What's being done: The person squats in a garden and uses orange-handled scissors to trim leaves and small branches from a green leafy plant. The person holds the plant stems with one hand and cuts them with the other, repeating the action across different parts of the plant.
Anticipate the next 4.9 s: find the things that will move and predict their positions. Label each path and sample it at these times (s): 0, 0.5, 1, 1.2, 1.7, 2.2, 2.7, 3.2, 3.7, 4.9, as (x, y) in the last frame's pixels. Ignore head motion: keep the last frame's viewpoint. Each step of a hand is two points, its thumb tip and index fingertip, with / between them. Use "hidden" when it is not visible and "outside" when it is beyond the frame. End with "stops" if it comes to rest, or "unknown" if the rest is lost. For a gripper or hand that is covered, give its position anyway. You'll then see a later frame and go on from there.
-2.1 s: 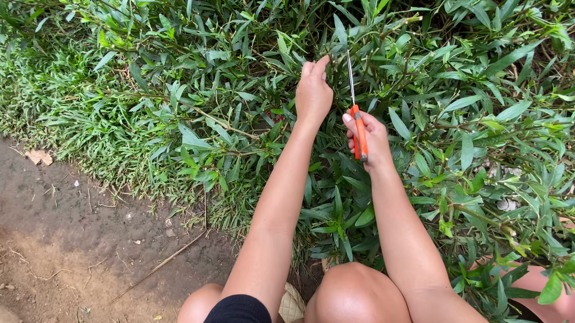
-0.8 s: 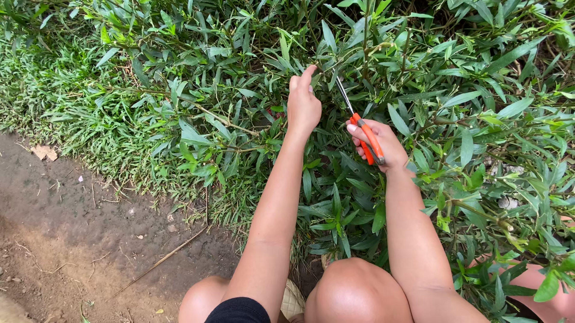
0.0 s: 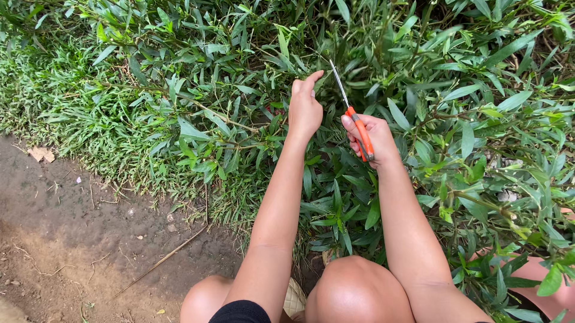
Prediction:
orange-handled scissors: (353, 118) (368, 115) (364, 121) (356, 127) (351, 128) (356, 128) (361, 126) (360, 125) (350, 125) (349, 127)
left hand: (310, 95)/(320, 72) (333, 74)/(340, 57) (344, 89)/(344, 79) (336, 93)/(337, 88) (328, 100)/(327, 95) (332, 92)/(335, 70) (350, 79)/(338, 73) (336, 68)/(333, 73) (328, 92)/(330, 96) (336, 92)/(332, 92)
right hand: (345, 117)/(344, 126) (359, 111)/(359, 126) (356, 117)/(357, 131) (347, 129)/(352, 135) (341, 135)/(356, 135) (353, 118)/(345, 132) (358, 116)/(351, 129) (355, 118)/(351, 129) (347, 118)/(340, 129) (341, 120)/(348, 137)

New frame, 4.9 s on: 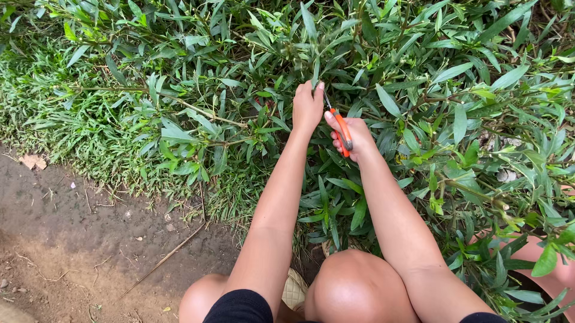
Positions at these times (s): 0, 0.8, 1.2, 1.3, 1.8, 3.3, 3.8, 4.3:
orange-handled scissors: (335, 119) (331, 121) (331, 127) (329, 128) (322, 135) (316, 127) (320, 123) (322, 122)
left hand: (321, 84)/(317, 85) (302, 101)/(300, 85) (294, 103)/(294, 97) (294, 104)/(291, 101) (290, 105)/(289, 106) (298, 101)/(287, 78) (305, 109)/(299, 91) (306, 109)/(299, 97)
right hand: (327, 113)/(335, 130) (325, 115)/(325, 130) (325, 120)/(324, 136) (322, 123)/(322, 138) (314, 133)/(327, 147) (308, 121)/(316, 138) (314, 117)/(315, 131) (315, 117)/(319, 132)

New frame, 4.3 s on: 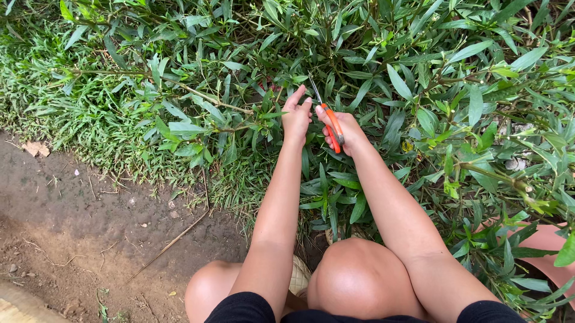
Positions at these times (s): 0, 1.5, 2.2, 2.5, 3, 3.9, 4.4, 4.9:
orange-handled scissors: (326, 114) (311, 119) (309, 118) (312, 118) (337, 115) (319, 127) (321, 127) (312, 138)
left hand: (309, 100)/(303, 88) (299, 100)/(280, 83) (300, 104)/(282, 88) (301, 104)/(281, 87) (309, 115)/(306, 102) (298, 116)/(293, 94) (292, 127)/(286, 123) (270, 129)/(265, 116)
right hand: (319, 108)/(323, 124) (307, 110)/(305, 127) (302, 110)/(308, 127) (308, 108)/(305, 126) (332, 104)/(327, 123) (314, 116)/(309, 134) (318, 117)/(311, 134) (307, 132)/(303, 149)

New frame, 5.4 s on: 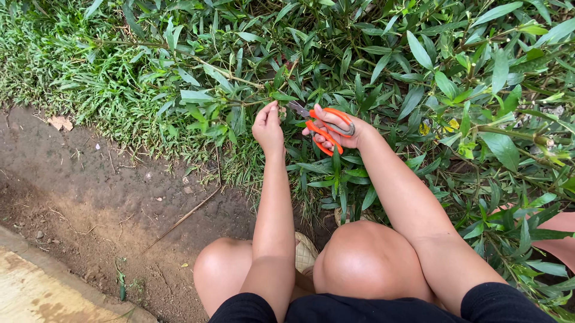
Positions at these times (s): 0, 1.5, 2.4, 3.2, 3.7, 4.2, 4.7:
orange-handled scissors: (320, 123) (329, 121) (316, 121) (333, 124) (325, 123) stops
left hand: (273, 107)/(275, 102) (289, 112)/(271, 98) (293, 115)/(276, 97) (286, 111)/(261, 97) stops
right hand: (319, 104)/(307, 135) (331, 104)/(319, 135) (320, 103)/(304, 132) (326, 132)/(341, 138) (317, 128)/(330, 138) stops

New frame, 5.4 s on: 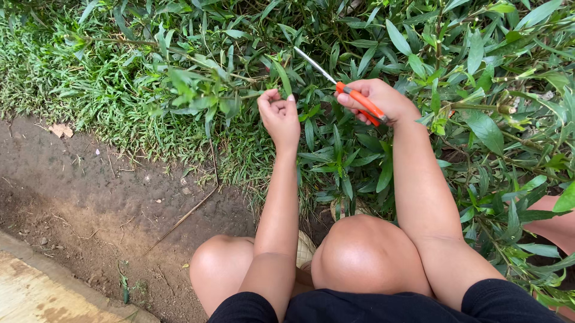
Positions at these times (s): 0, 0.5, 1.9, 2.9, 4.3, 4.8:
orange-handled scissors: (347, 91) (418, 58) (376, 82) (378, 70) (372, 76) (384, 67)
left hand: (291, 97)/(275, 91) (380, 32)/(379, 22) (357, 49)/(357, 14) (358, 50)/(355, 11) (353, 64)/(349, 26) (349, 65)/(338, 28)
right hand: (339, 100)/(340, 103) (411, 65)/(401, 61) (362, 80)/(377, 100) (368, 69)/(369, 80) (358, 83)/(371, 94) (374, 63)/(375, 82)

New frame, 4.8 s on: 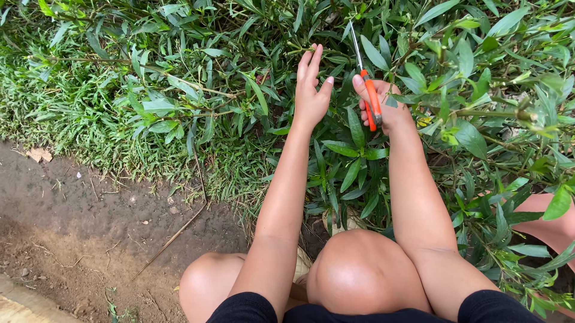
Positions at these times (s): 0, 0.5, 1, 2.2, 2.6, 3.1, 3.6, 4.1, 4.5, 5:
orange-handled scissors: (366, 81) (381, 68) (340, 70) (302, 89) (305, 89) (302, 88) (301, 89) (308, 88) stops
left hand: (331, 79)/(319, 44) (301, 89)/(302, 69) (274, 40)/(251, 22) (257, 50)/(260, 43) (260, 53)/(261, 46) (263, 51)/(264, 44) (265, 53)/(264, 46) (263, 52)/(263, 44) (263, 53)/(263, 45) (267, 55)/(268, 46)
right hand: (356, 77)/(358, 95) (378, 64)/(366, 71) (332, 73)/(326, 74) (295, 81)/(294, 98) (296, 86)/(302, 103) (289, 98)/(304, 92) (287, 100)/(306, 95) (294, 106)/(316, 90) (296, 106)/(320, 90) (292, 96)/(312, 87)

